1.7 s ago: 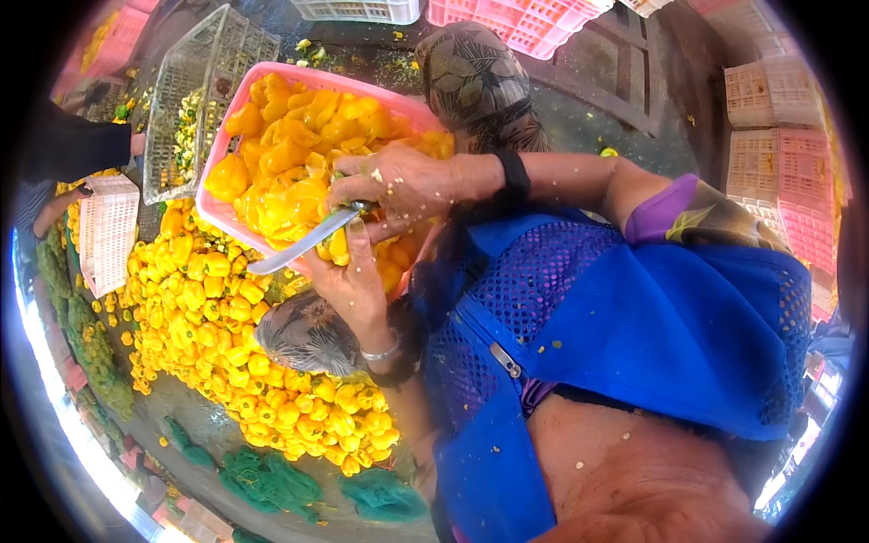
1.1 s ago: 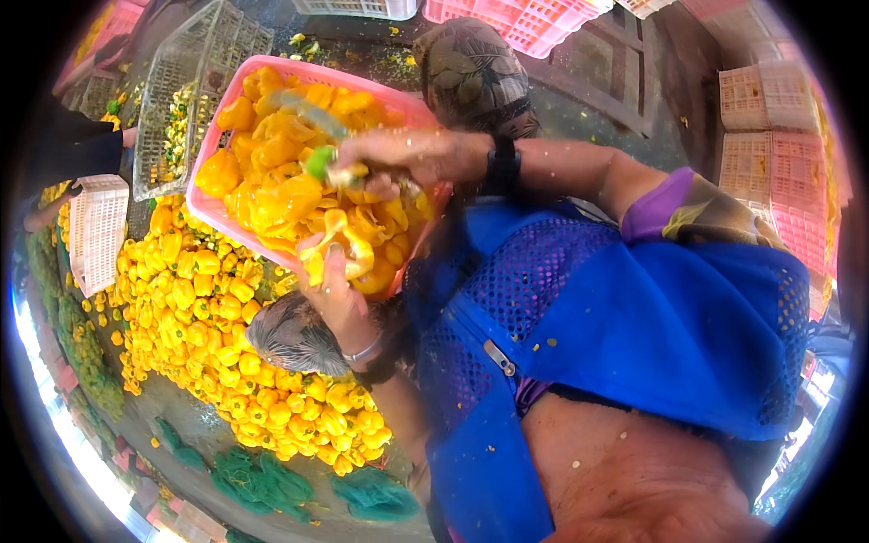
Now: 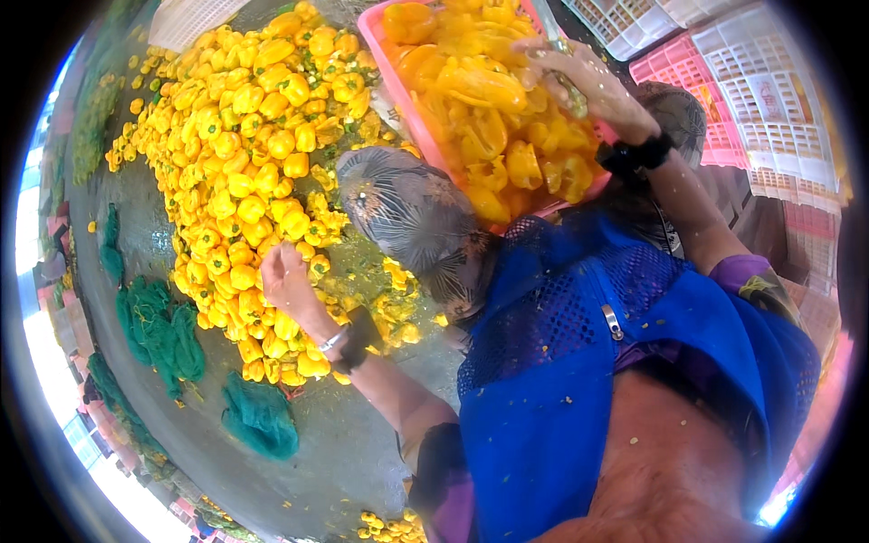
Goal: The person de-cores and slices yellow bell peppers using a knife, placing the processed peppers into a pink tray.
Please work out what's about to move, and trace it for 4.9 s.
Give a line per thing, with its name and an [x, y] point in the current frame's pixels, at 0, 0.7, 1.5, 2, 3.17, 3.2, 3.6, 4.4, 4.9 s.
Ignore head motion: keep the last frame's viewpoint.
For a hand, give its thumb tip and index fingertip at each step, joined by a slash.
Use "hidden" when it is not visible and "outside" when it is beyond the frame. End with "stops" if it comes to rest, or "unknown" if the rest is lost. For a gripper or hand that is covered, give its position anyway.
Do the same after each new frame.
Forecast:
curved steel knife: [554, 38] [532, 41] [391, 103] hidden [548, 159] [545, 159] [576, 113] [472, 4] [433, 27]
yellow bell pepper: hidden [302, 223] [301, 114] [474, 105] [531, 159] [530, 160] [544, 178] hidden hidden
left hand: [289, 245]/[280, 244] [305, 228]/[296, 236] [297, 123]/[262, 131] [479, 121]/[443, 100] [530, 166]/[529, 160] [529, 167]/[529, 160] [520, 197]/[520, 210] outside [274, 159]/[258, 163]
right hand: [563, 89]/[531, 61] [526, 83]/[515, 77] [422, 152]/[403, 129] [474, 144]/[471, 154] [561, 180]/[552, 135] [561, 182]/[550, 138] [594, 179]/[555, 146] [491, 24]/[488, 3] [449, 35]/[445, 17]

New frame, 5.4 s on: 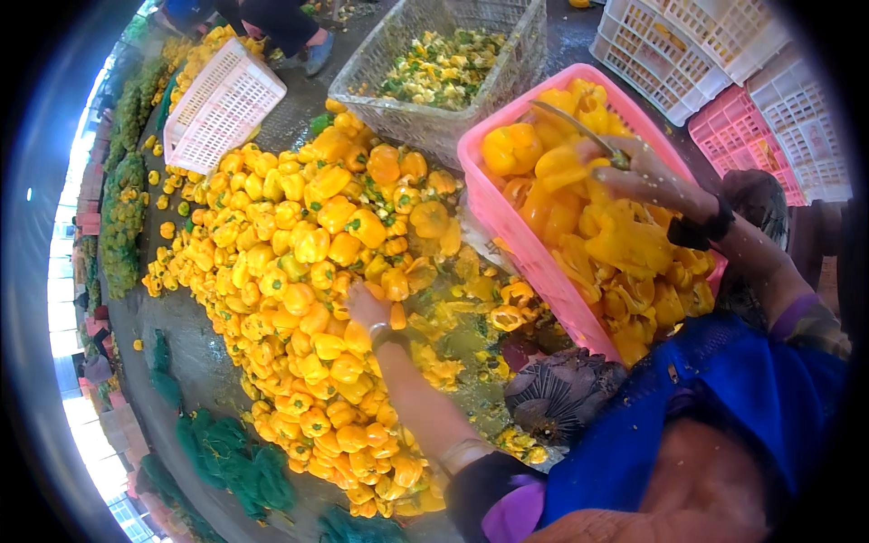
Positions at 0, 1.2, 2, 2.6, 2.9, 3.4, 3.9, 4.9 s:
curved steel knife: [592, 136] [720, 262] [648, 275] [677, 228] [664, 249] [672, 287] [669, 283] [678, 129]
yellow bell pepper: [350, 286] [667, 311] [696, 285] [645, 312] [659, 311] [658, 328] [661, 312] [661, 173]
left hand: [385, 295]/[357, 282] [679, 339]/[641, 298] [701, 299]/[678, 294] [626, 321]/[635, 294] [660, 303]/[638, 295] [659, 335]/[640, 314] [666, 319]/[644, 320] [501, 224]/[478, 261]
right hand: [599, 172]/[583, 153] [723, 323]/[703, 290] [661, 315]/[658, 312] [682, 293]/[659, 289] [671, 312]/[656, 286] [681, 345]/[671, 313] [683, 325]/[670, 300] [688, 195]/[674, 184]

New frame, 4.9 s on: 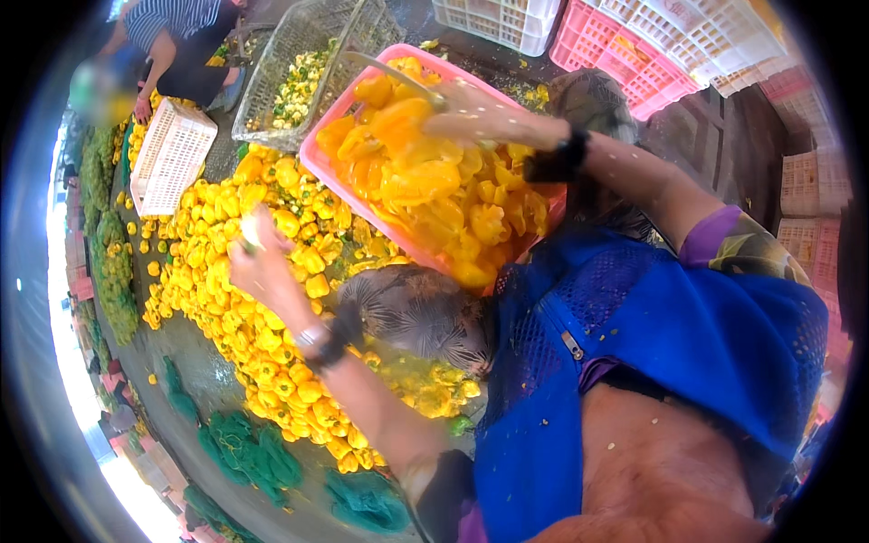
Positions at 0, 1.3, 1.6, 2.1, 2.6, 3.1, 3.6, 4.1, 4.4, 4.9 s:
curved steel knife: [407, 80] [404, 117] [394, 144] [340, 237] [386, 206] [411, 213] [429, 223] [453, 169] [460, 165] [466, 177]
yellow bell pepper: hidden [288, 308] [309, 294] [290, 266] [363, 222] [413, 222] [424, 231] [450, 216] [456, 210] [470, 233]
left hand: [263, 209]/[267, 231] [314, 303]/[299, 309] [300, 302]/[301, 295] [303, 277]/[271, 262] [373, 232]/[339, 221] [444, 229]/[390, 230] [413, 232]/[404, 232] [448, 218]/[430, 209] [452, 219]/[449, 216] [453, 247]/[458, 259]
right hand: [430, 128]/[432, 123] [415, 156]/[412, 149] [404, 186]/[404, 175] [375, 268]/[380, 261] [431, 235]/[413, 220] [437, 239]/[435, 236] [476, 238]/[459, 215] [468, 214]/[461, 206] [479, 211]/[465, 183] [491, 230]/[477, 221]

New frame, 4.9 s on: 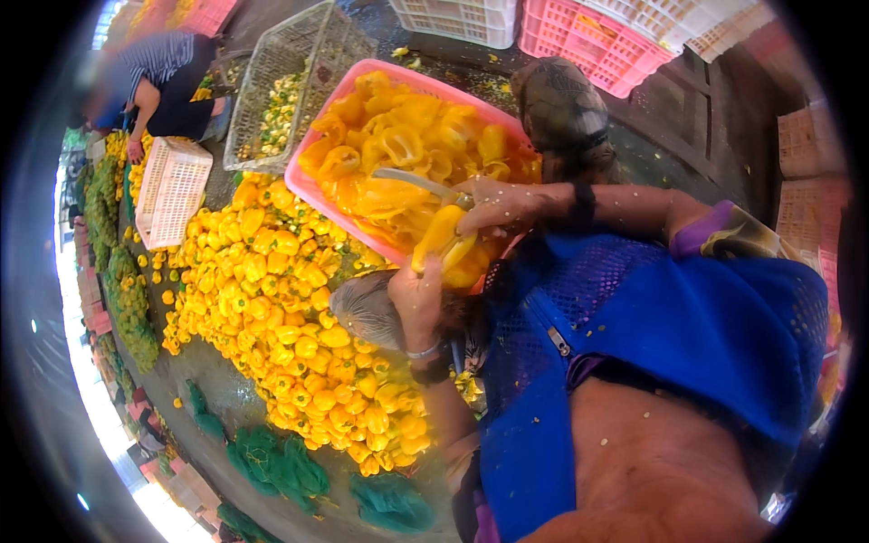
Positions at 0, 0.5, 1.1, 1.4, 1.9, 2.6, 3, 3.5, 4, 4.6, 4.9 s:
curved steel knife: [432, 186] [408, 83] [361, 116] [368, 115] [370, 132] [343, 222] [330, 256] [395, 226] [422, 143] [433, 162] [435, 163]
yellow bell pepper: [444, 239] [395, 134] hidden hidden hidden hidden hidden hidden hidden hidden hidden
yellow bell pepper: hidden hidden hidden hidden [340, 336] [304, 313] [299, 281] [367, 239] [426, 204] [427, 212] [428, 213]
left hand: [430, 254]/[437, 264] [270, 219]/[294, 241] [322, 337]/[322, 349] [340, 338]/[339, 356] [347, 323]/[338, 333] [309, 314]/[293, 325] [303, 277]/[275, 289] [375, 233]/[340, 240] [434, 212]/[390, 214] [438, 223]/[431, 226] [441, 227]/[443, 222]
right hand: [460, 235]/[449, 226] [417, 121]/[409, 108] [385, 147]/[384, 137] [381, 146]/[384, 138] [386, 167]/[389, 160] [368, 248]/[354, 239] [369, 272]/[348, 257] [434, 251]/[429, 253] [445, 169]/[437, 195] [451, 204]/[441, 174] [455, 198]/[442, 172]

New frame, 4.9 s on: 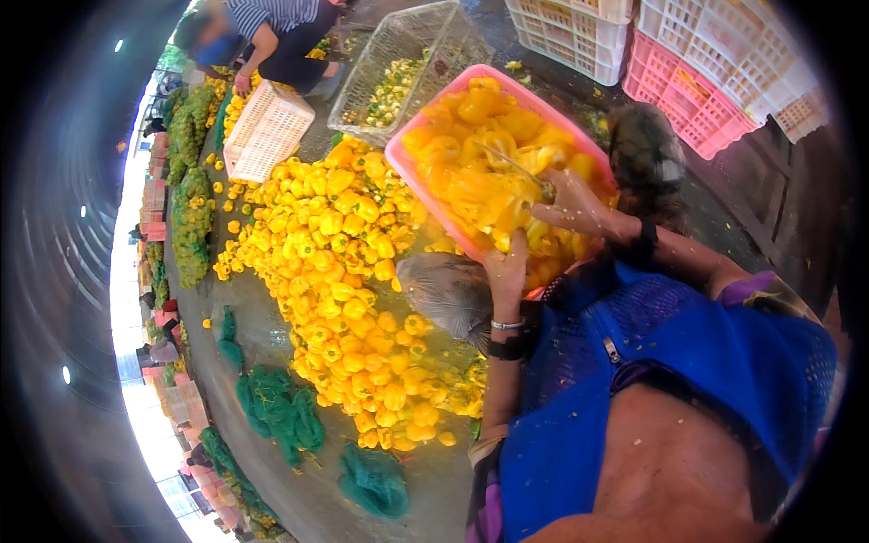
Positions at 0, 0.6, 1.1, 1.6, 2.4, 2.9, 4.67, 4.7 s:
curved steel knife: [524, 171] [529, 151] [543, 88] [494, 77] [490, 107] [447, 171] [500, 230] [498, 234]
yellow bell pepper: [508, 213] [522, 221] [522, 147] hidden hidden hidden hidden hidden
yellow bell pepper: hidden hidden hidden hidden [386, 269] [361, 254] [512, 242] [510, 244]
left hand: [515, 230]/[518, 226] [517, 245]/[522, 262] [324, 273]/[329, 267] [304, 161]/[304, 171] [399, 273]/[379, 266] [374, 258]/[353, 258] [509, 244]/[498, 246] [510, 244]/[500, 246]
right hand: [534, 206]/[529, 181] [538, 203]/[532, 198] [531, 138]/[523, 133] [504, 110]/[520, 112] [493, 139]/[501, 129] [458, 205]/[453, 193] [525, 253]/[505, 222] [525, 254]/[504, 224]

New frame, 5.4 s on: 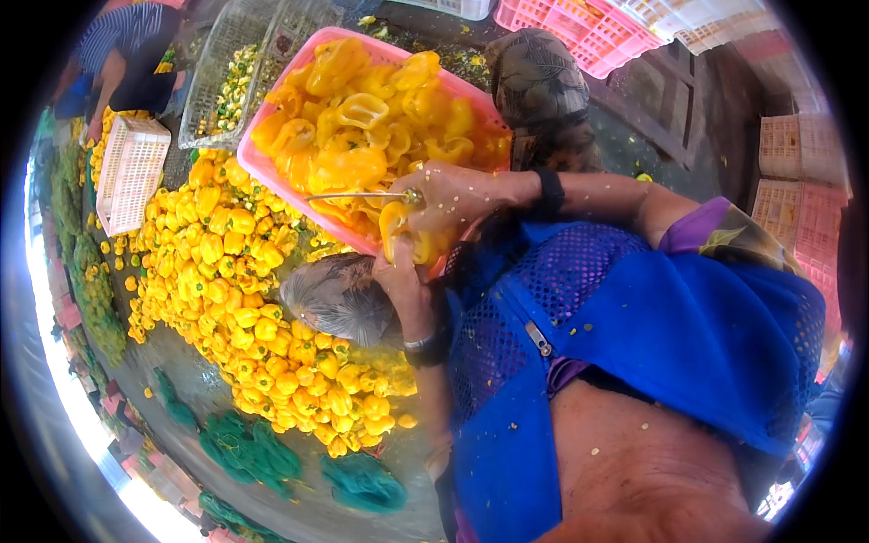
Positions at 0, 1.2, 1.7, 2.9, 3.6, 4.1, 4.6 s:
curved steel knife: [373, 194] [250, 214] [270, 138] [284, 146] [263, 249] [300, 226] [362, 165]
yellow bell pepper: [402, 231] [284, 232] hidden hidden hidden hidden hidden
yellow bell pepper: hidden hidden hidden [278, 318] [229, 279] [269, 248] [276, 202]
left hand: [401, 233]/[409, 227] [288, 233]/[266, 234] [253, 203]/[234, 219] [276, 313]/[273, 326] [231, 281]/[214, 291] [274, 247]/[246, 253] [276, 206]/[246, 203]
right hand: [417, 235]/[407, 225] [284, 247]/[275, 228] [290, 171]/[303, 166] [306, 185]/[309, 176] [298, 266]/[282, 249] [341, 245]/[335, 238] [389, 200]/[385, 203]

